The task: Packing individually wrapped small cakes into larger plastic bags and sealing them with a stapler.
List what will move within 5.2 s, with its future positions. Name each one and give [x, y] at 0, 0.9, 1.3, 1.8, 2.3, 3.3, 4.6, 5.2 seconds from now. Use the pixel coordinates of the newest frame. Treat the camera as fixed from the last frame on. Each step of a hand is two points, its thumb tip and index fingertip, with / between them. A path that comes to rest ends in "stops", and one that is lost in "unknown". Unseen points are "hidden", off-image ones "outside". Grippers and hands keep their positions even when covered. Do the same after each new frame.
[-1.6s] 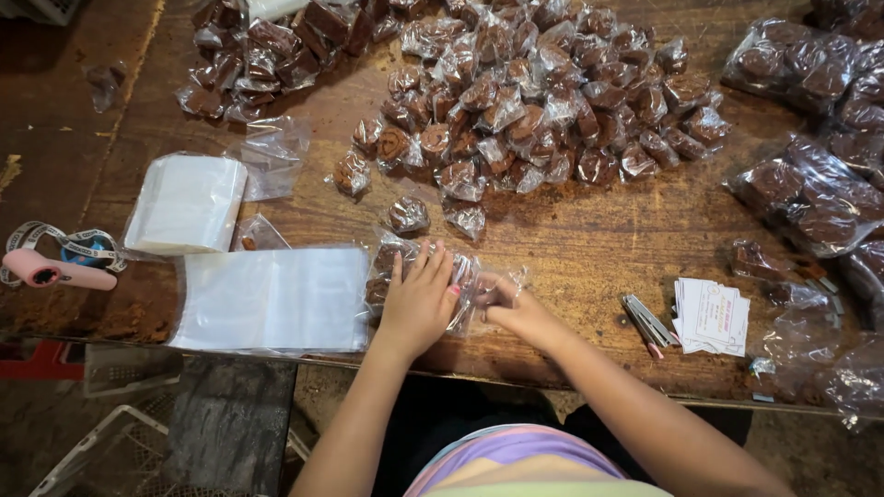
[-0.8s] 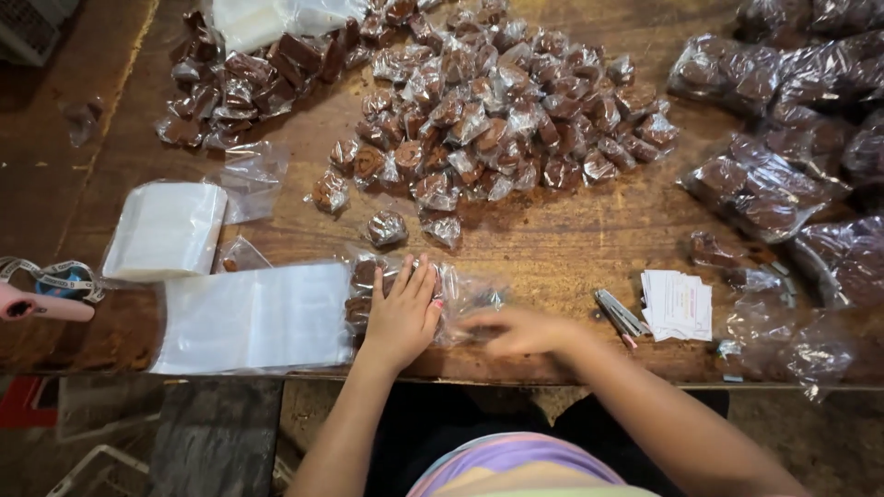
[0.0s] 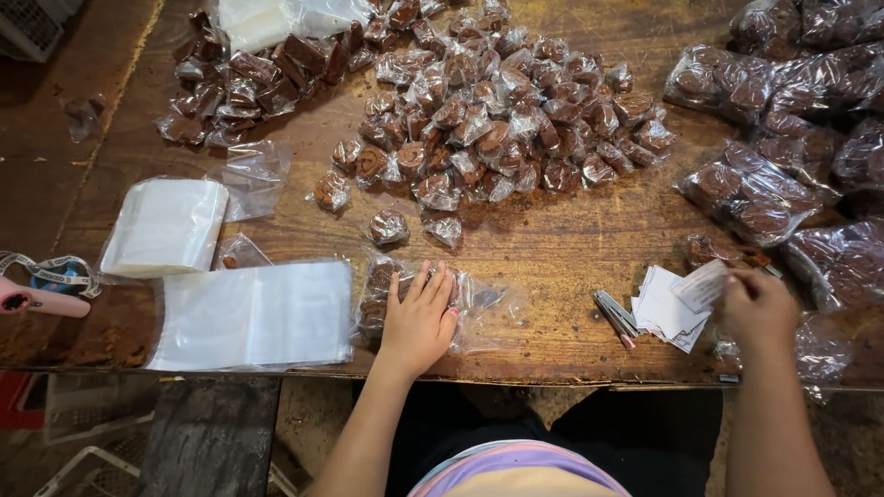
clear bag filled with cakes: [418, 302] [421, 301] [430, 301] [442, 306] [452, 295] [497, 283] [475, 306] [472, 305]
white paper label: [702, 284] [505, 304] [466, 301] [453, 302] [431, 283] hidden hidden hidden
left hand: [454, 309]/[450, 273] [503, 315]/[494, 281] [529, 320]/[529, 293] [475, 359]/[491, 302] [452, 313]/[461, 309] [495, 334]/[472, 254] [535, 360]/[528, 298] [542, 264]/[545, 263]
right hand: [723, 286]/[720, 281] [514, 313]/[511, 307] [513, 315]/[500, 293] [524, 350]/[500, 332] [547, 334]/[544, 338] [576, 264]/[601, 246] [554, 296]/[541, 284] [589, 274]/[542, 280]

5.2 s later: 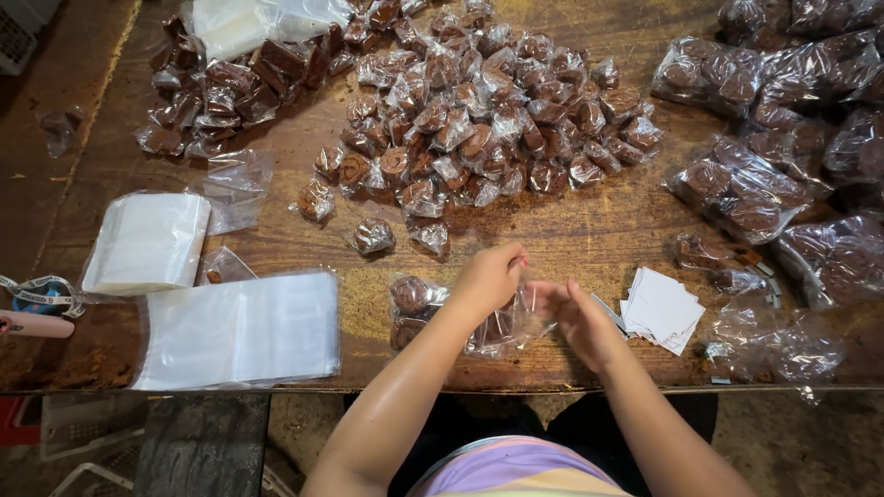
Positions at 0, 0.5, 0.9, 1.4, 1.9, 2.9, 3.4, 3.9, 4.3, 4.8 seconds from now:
clear bag filled with cakes: [456, 315] [450, 315] [456, 319] [458, 318] [468, 322] [448, 317] [442, 318] [442, 319] [457, 331] [546, 367]
left hand: [526, 270]/[530, 268] [543, 278]/[547, 278] [550, 285]/[555, 289] [555, 295]/[562, 289] [501, 375]/[497, 299] [495, 369]/[486, 306] [488, 366]/[487, 310] [493, 377]/[488, 319] [483, 373]/[505, 336] [534, 403]/[564, 369]
right hand: [573, 280]/[527, 286] [557, 293]/[548, 295] [543, 316]/[540, 301] [528, 332]/[530, 308] [546, 300]/[522, 302] [514, 361]/[497, 340] [492, 394]/[481, 370] [522, 387]/[498, 352] [527, 367]/[506, 370] [656, 272]/[643, 281]

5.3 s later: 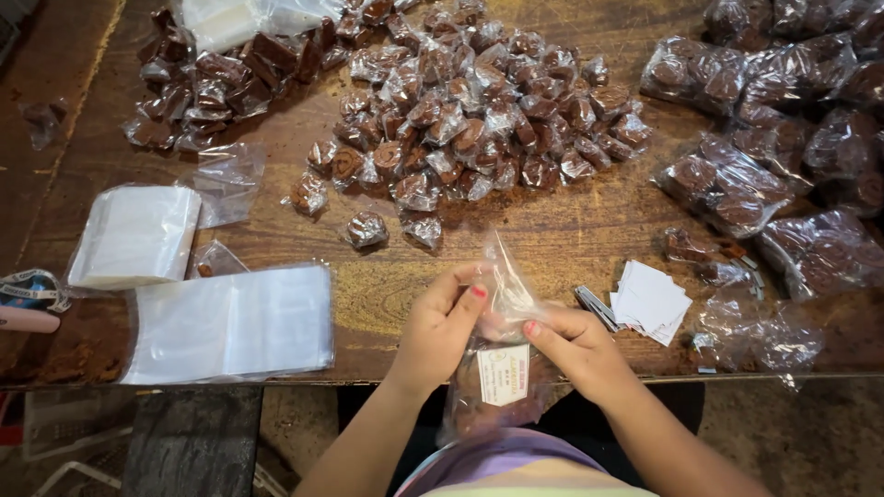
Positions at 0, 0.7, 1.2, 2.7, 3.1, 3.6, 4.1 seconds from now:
clear bag filled with cakes: [497, 366] [512, 353] [488, 348] [511, 349] [503, 337] [525, 332] [553, 344]
white paper label: [503, 374] [498, 361] [477, 365] hidden [493, 336] [520, 352] hidden
small metal stapler: [595, 306] [595, 306] [586, 295] [532, 362] [566, 292] [575, 297] [637, 310]
left hand: [491, 300]/[501, 286] [496, 333]/[525, 312] [458, 327]/[482, 328] [510, 374]/[498, 344] [480, 330]/[484, 308] [512, 353]/[523, 329] [538, 376]/[552, 358]
right hand: [523, 330]/[504, 333] [524, 335]/[525, 296] [572, 301]/[586, 284] [504, 346]/[514, 348] [548, 290]/[561, 283] [553, 293]/[562, 313] [605, 294]/[602, 314]

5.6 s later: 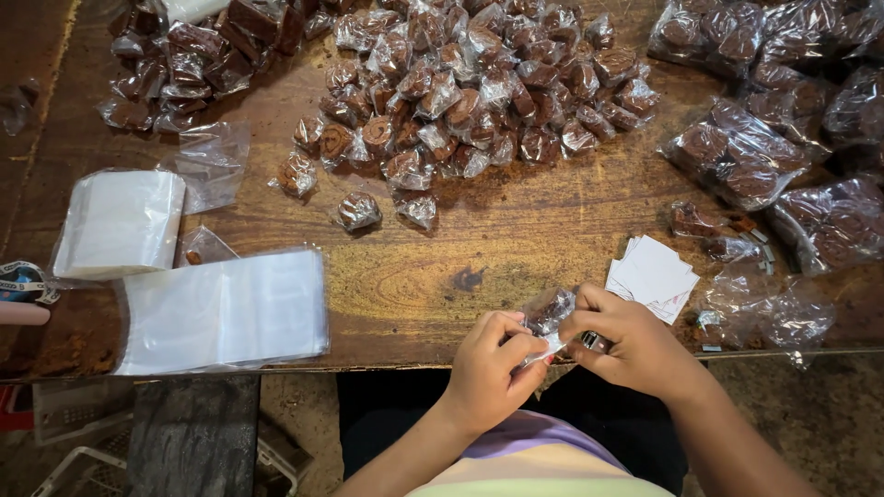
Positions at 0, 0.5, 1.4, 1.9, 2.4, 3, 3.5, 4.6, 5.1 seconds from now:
small metal stapler: [593, 340] [585, 341] hidden hidden [576, 296] stops
clear plastic bag: hidden hidden [224, 307] [218, 310] [226, 306] [230, 310] [312, 307] [394, 307] [398, 304]
wrapped chocolate cake: hidden hidden hidden hidden hidden [487, 277] [462, 297] [442, 298] [448, 292]
wrapped chocolate cake: hidden hidden hidden hidden hidden [521, 226] [557, 245] stops
left hand: [542, 355]/[543, 344] [541, 352]/[542, 343] [313, 317]/[290, 308] [309, 325]/[313, 320] [335, 323]/[338, 309] [335, 322]/[338, 308] [390, 327]/[395, 282] [465, 331]/[472, 287] [461, 328]/[473, 284]
right hand: [570, 345]/[564, 343] [574, 347]/[558, 344] [739, 200]/[742, 179] [527, 264]/[533, 250] [417, 151]/[412, 109] [512, 240]/[508, 224] [480, 326]/[446, 280] [578, 345]/[553, 312] outside

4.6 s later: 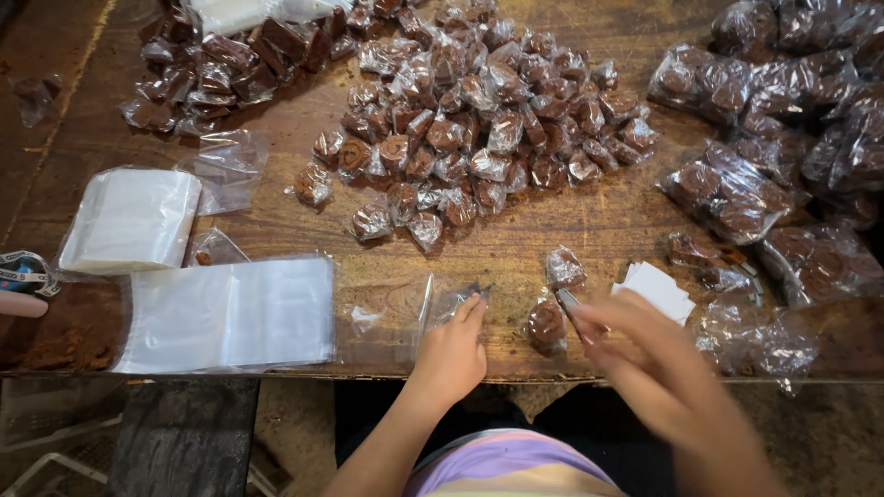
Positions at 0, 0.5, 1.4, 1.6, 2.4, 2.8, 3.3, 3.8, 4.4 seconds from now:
clear plastic bag: [407, 318] [411, 315] [405, 320] [404, 321] [415, 333] [417, 318] [421, 313] [409, 307] [403, 300]
wrapped chocolate cake: [564, 268] [564, 268] [561, 269] [548, 275] [482, 327] [476, 319] hidden hidden hidden
left hand: [474, 346]/[483, 304] [469, 343]/[483, 301] [471, 347]/[483, 304] [471, 347]/[484, 303] [490, 359]/[486, 295] [483, 337]/[474, 304] [464, 322]/[460, 293] [446, 304]/[432, 267] [446, 308]/[431, 277]
right hand: [599, 355]/[574, 324] outside [562, 276]/[558, 263] [551, 281]/[551, 250] [482, 321]/[476, 293] [491, 311]/[476, 304] [479, 326]/[473, 325] [486, 200]/[490, 172] [463, 150]/[466, 125]

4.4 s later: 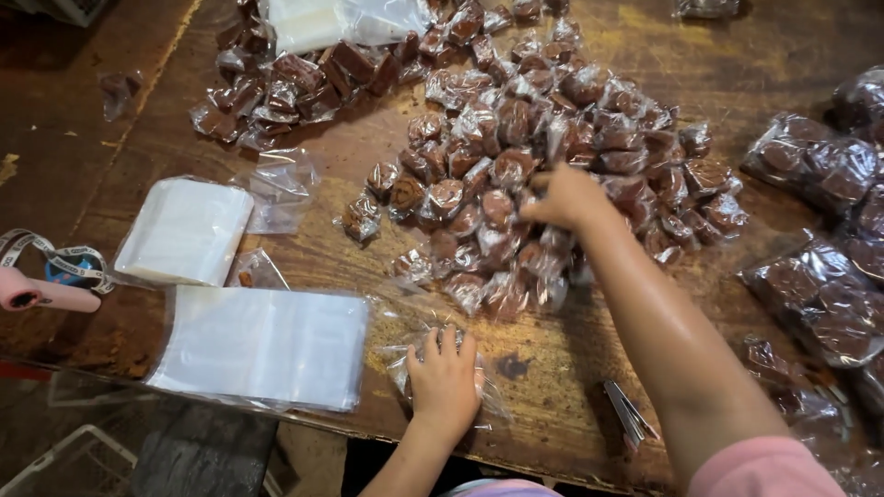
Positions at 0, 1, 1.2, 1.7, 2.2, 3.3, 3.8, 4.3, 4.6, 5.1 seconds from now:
clear plastic bag: [435, 362] [435, 380] [437, 380] [441, 385] [445, 383] [499, 421] [488, 405] [441, 359] stops
wrapped chocolate cake: hidden [545, 389] [541, 429] [512, 423] [482, 382] hidden hidden [423, 352] [422, 344] [428, 359]
wrapped chocolate cake: hidden [643, 374] [643, 374] [643, 374] [643, 374] [643, 374] [643, 374] [649, 363] [606, 369] [564, 456]
left hand: [479, 374]/[468, 338] [476, 398]/[488, 358] [493, 435]/[494, 430] [483, 451]/[500, 399] outside/[561, 440] [492, 404]/[491, 353] [477, 405]/[475, 339] [514, 400]/[495, 398] [512, 399]/[508, 398] [501, 422]/[512, 405]
right hand: [523, 217]/[529, 185] [541, 406]/[556, 391] [539, 449]/[541, 403] [501, 410]/[497, 407] [499, 409]/[485, 390] [479, 439]/[479, 414] [610, 413]/[600, 398] [644, 363]/[665, 339] [590, 379]/[618, 348] [564, 434]/[520, 411]

